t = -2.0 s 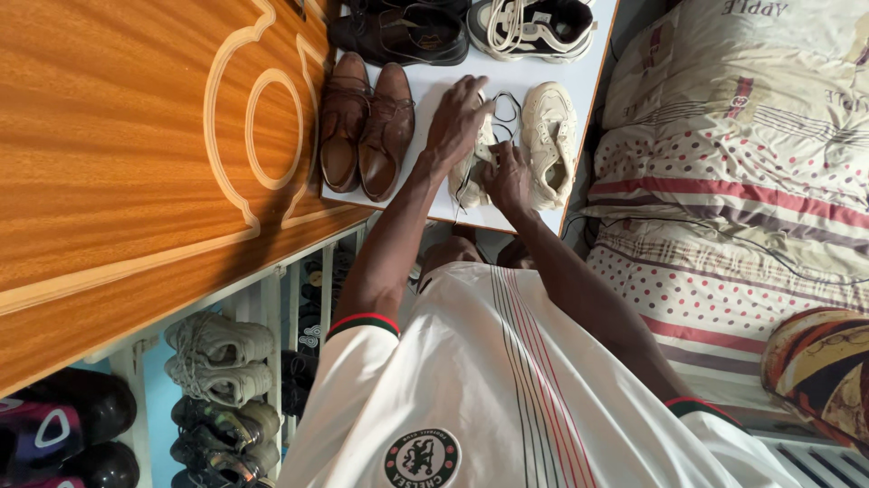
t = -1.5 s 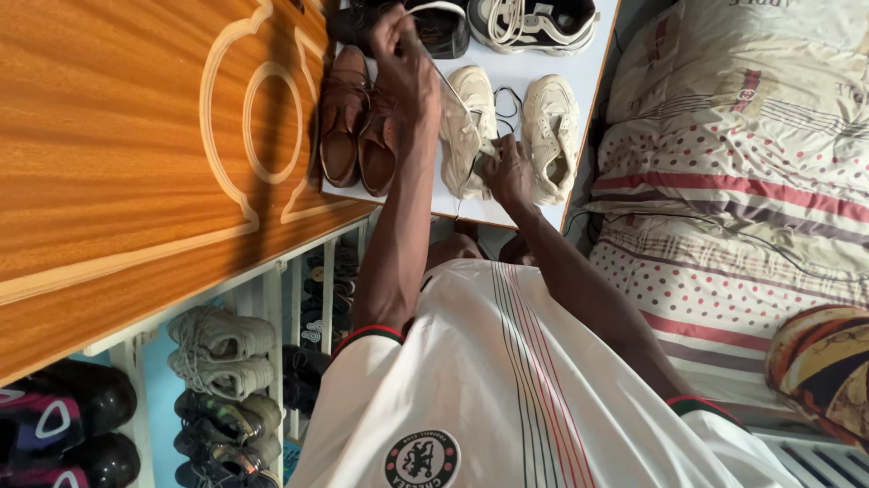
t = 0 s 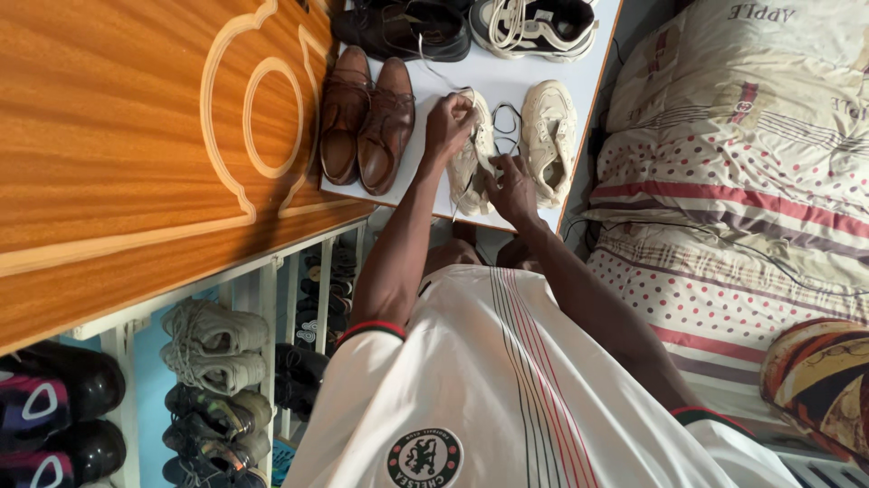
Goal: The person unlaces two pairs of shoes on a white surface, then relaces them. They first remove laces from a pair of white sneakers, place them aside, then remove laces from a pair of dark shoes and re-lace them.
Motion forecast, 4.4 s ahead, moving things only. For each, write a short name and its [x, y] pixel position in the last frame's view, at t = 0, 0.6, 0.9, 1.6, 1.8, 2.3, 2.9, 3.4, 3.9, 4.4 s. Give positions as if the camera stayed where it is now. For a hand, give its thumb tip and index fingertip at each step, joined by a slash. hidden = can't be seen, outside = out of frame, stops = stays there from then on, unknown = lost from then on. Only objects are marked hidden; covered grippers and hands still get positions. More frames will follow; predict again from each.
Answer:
cream white sneaker: [471, 152] [465, 162] [468, 155] [458, 148] [468, 138] [475, 133] [487, 144] [486, 146] [475, 151] [482, 146]
white shoelace: [451, 85] [473, 134] [479, 130] [489, 122] [479, 122] [497, 175] [501, 123] [504, 117] [501, 111] [493, 117]
black shoelace: [505, 127] [505, 127] [505, 127] [505, 127] [505, 127] [505, 127] [505, 127] [507, 112] [505, 105] [501, 97]
left hand: [482, 113]/[473, 110] [468, 147]/[457, 130] [473, 145]/[467, 135] [498, 96]/[490, 95] [480, 84]/[474, 80] [487, 94]/[483, 98] [498, 113]/[497, 111] [496, 128]/[492, 111] [511, 98]/[506, 96] [491, 131]/[478, 119]
right hand: [490, 173]/[495, 163] [478, 125]/[483, 121] [490, 120]/[488, 128] [470, 147]/[473, 142] [496, 119]/[485, 124] [488, 151]/[482, 157] [502, 142]/[509, 122] [515, 96]/[525, 88] [504, 128]/[507, 117] [518, 57]/[514, 43]

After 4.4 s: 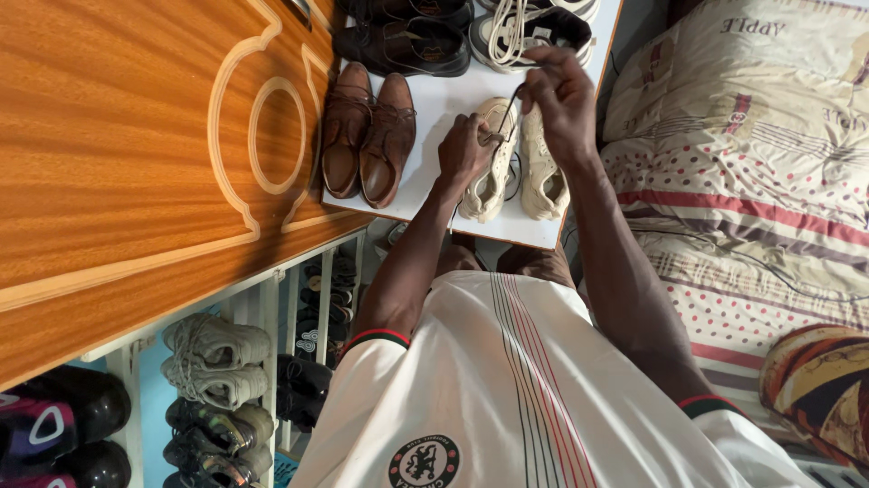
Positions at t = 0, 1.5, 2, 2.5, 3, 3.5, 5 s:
cream white sneaker: [490, 160] [476, 169] [476, 181] stops
white shoelace: [501, 130] hidden [491, 127] [468, 142] [524, 130] [564, 131] [536, 104]
black shoelace: [509, 111] [514, 131] [498, 153] [501, 149] [505, 182] [545, 189] [522, 197]
right hand: [526, 71]/[523, 58] [494, 168]/[506, 151] [498, 189]/[508, 174] [538, 146]/[534, 146] [566, 112]/[556, 114] [583, 92]/[579, 96] [553, 139]/[557, 138]

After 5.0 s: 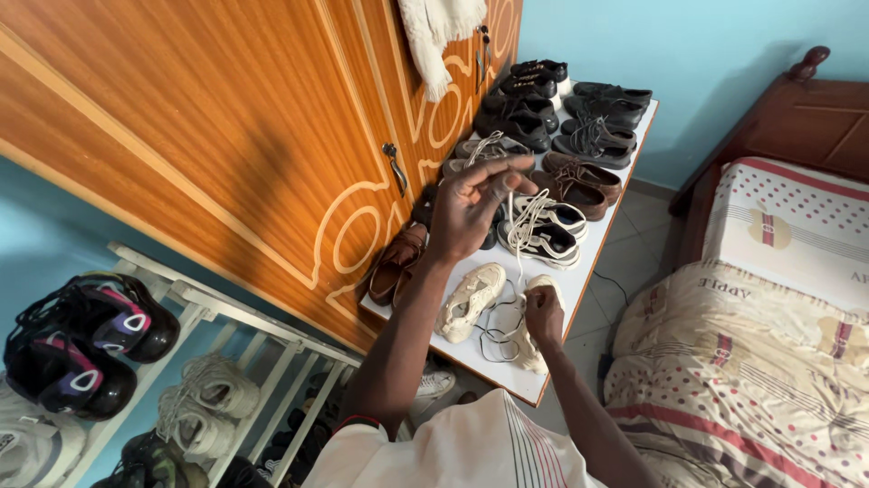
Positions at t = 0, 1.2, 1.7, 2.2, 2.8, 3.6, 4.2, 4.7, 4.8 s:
white shoelace: [515, 237] [519, 194] [446, 139] [432, 210] [536, 211] [552, 206] [560, 193] [562, 212] [574, 219]
black shoelace: [500, 332] [495, 274] [493, 261] [402, 154] [528, 237] [529, 235] [573, 185] [559, 216] [571, 223]
left hand: [511, 178]/[524, 165] [508, 159]/[516, 151] unknown
right hand: [530, 290]/[533, 291] [508, 222]/[505, 221] [501, 229]/[500, 235] [524, 207]/[522, 210] [537, 193]/[545, 188] [559, 186]/[555, 173] [663, 185]/[656, 189] [567, 250]/[602, 209] [558, 248]/[581, 218]

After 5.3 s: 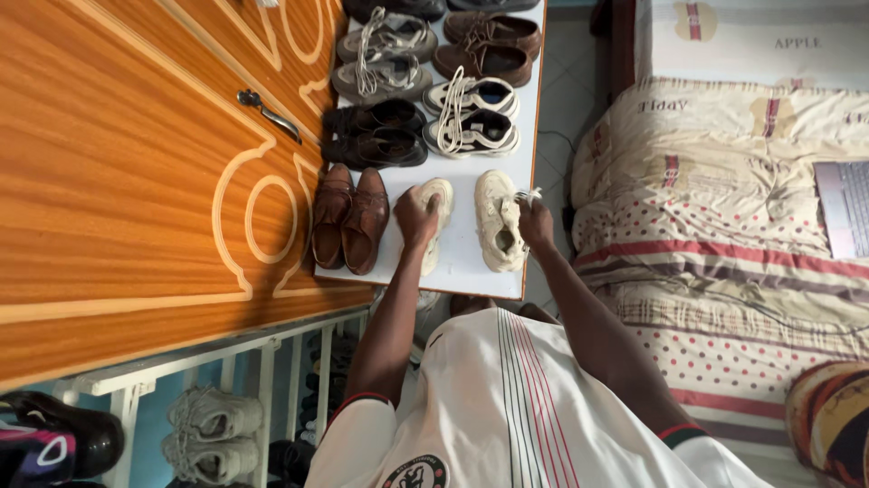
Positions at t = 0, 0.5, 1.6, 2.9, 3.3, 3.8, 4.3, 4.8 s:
cream white sneaker: [430, 221] [448, 198] [448, 198] [388, 386] [381, 468] outside outside outside
cream white sneaker: [498, 220] [491, 208] [494, 206] [443, 351] [429, 416] [428, 478] outside outside
white shoelace: [527, 198] [515, 198] [471, 190] [429, 346] [413, 409] [411, 468] outside outside
black shoelace: [528, 199] [516, 199] [474, 192] [433, 346] [417, 408] [415, 467] outside outside
left hand: [443, 195]/[418, 186] [469, 215]/[434, 199] [449, 230]/[439, 224] [412, 404]/[401, 394] [413, 478]/[403, 466] outside outside outside
right hand: [520, 198]/[520, 206] [508, 200]/[504, 208] [503, 229]/[517, 225] [487, 374]/[491, 360] [480, 422]/[483, 407] [490, 469]/[485, 449] outside outside

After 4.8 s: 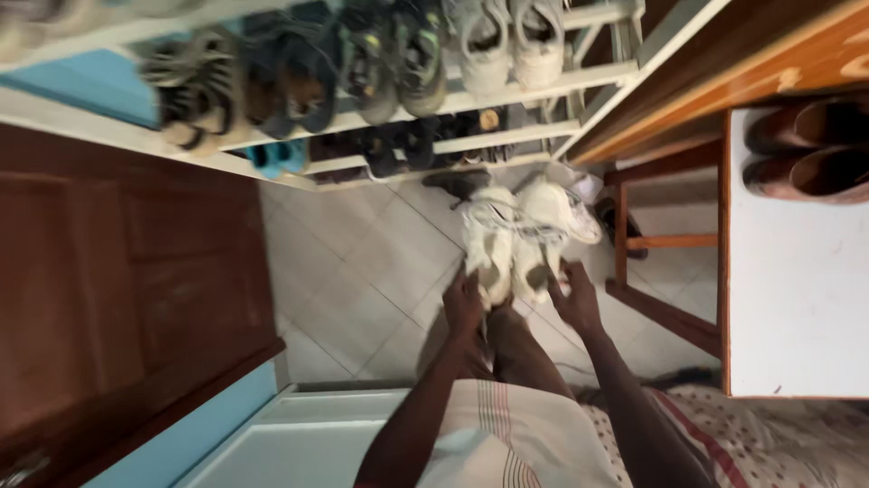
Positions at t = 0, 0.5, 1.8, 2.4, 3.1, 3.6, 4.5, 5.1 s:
cream white sneaker: [489, 245] [466, 135] [495, 121] [495, 121] [495, 121] hidden hidden hidden
cream white sneaker: [538, 241] [501, 137] [527, 119] [527, 119] [527, 119] hidden hidden hidden
white shoelace: [513, 221] [488, 120] hidden hidden hidden hidden hidden hidden
dark grey knit shoe: [382, 149] [382, 149] [387, 133] [422, 127] [741, 124] outside outside outside
dark grey knit shoe: [417, 142] [417, 142] [417, 142] [460, 128] [742, 154] outside outside outside
left hand: [475, 270]/[466, 254] [455, 160]/[453, 154] [379, 141]/[356, 150] [414, 157]/[397, 140] [613, 137]/[612, 98] [759, 103]/[754, 84] outside outside
right hand: [549, 278]/[562, 269] [525, 162]/[535, 158] [442, 141]/[451, 141] [454, 158]/[472, 140] [643, 172]/[671, 163] [772, 173]/[786, 173] [867, 223]/outside [856, 217]/outside

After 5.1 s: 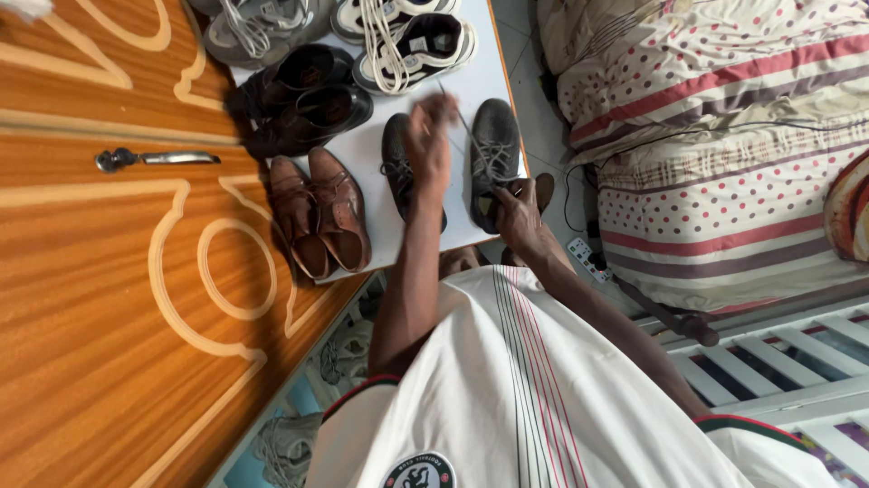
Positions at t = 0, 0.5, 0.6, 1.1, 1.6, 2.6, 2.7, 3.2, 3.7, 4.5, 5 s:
dark grey knit shoe: [494, 163] [492, 162] [491, 160] [483, 165] [474, 180] [490, 162] [490, 162] [463, 154] [463, 154] [474, 145] [452, 145]
left hand: [449, 100]/[450, 104] [462, 91]/[461, 85] [451, 86]/[450, 81] [439, 87]/[440, 83] [466, 136]/[447, 109] [458, 154]/[449, 137] [489, 171]/[476, 157] [422, 144]/[436, 150] [418, 158]/[435, 177] [471, 157]/[475, 135] [450, 136]/[451, 132]
right hand: [504, 206]/[497, 187] [499, 183]/[508, 169] [504, 177]/[510, 172] [497, 248]/[507, 257] [485, 189]/[487, 179] [517, 160]/[505, 175] [510, 160]/[503, 172] [527, 150]/[523, 160] [502, 244]/[484, 222] [480, 149]/[486, 141] [484, 157]/[482, 160]

